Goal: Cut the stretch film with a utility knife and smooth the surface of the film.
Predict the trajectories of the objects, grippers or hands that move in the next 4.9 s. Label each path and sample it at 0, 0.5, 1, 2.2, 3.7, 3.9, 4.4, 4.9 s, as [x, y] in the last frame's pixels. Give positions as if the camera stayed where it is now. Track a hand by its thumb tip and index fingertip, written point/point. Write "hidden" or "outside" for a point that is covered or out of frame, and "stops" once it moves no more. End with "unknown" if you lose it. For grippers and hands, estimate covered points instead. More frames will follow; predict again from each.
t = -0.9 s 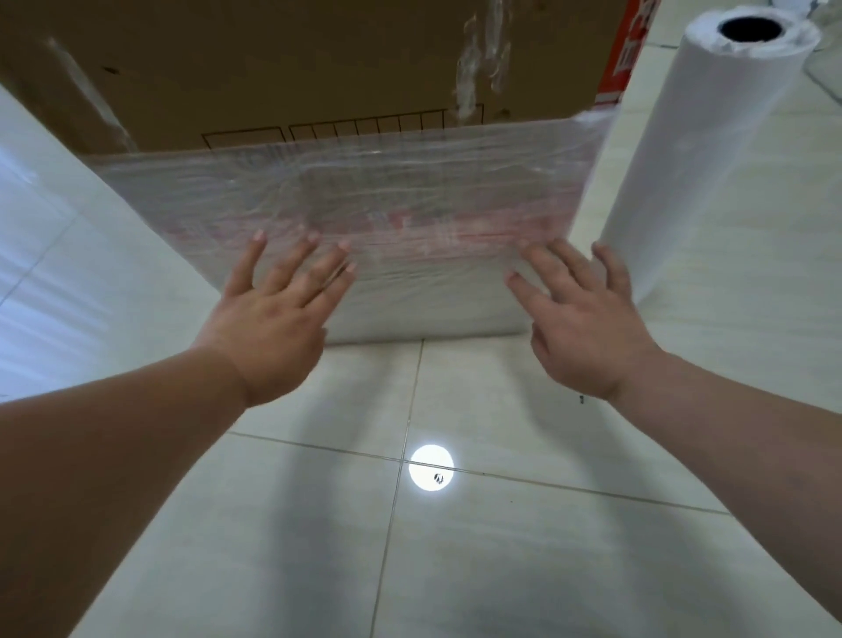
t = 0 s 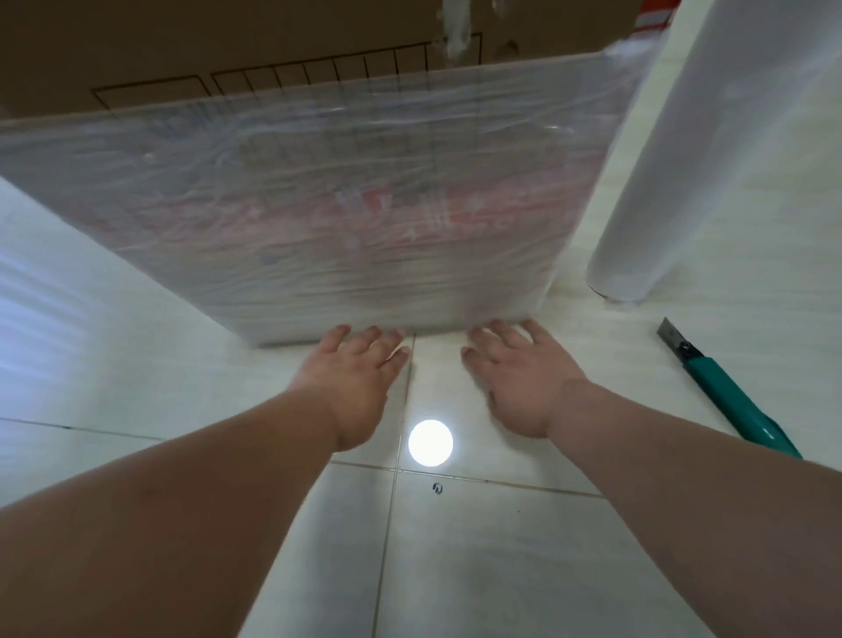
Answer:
left hand: [385, 384]/[408, 335] [337, 372]/[323, 331] [235, 279]/[169, 183] [230, 372]/[213, 304] [341, 297]/[344, 208] [326, 246]/[309, 133] [365, 230]/[359, 101] [415, 198]/[416, 66]
right hand: [489, 376]/[462, 334] [529, 360]/[539, 328] [337, 288]/[289, 211] [417, 359]/[396, 319] [474, 269]/[466, 204] [535, 209]/[537, 125] [598, 184]/[602, 72] [605, 172]/[598, 79]

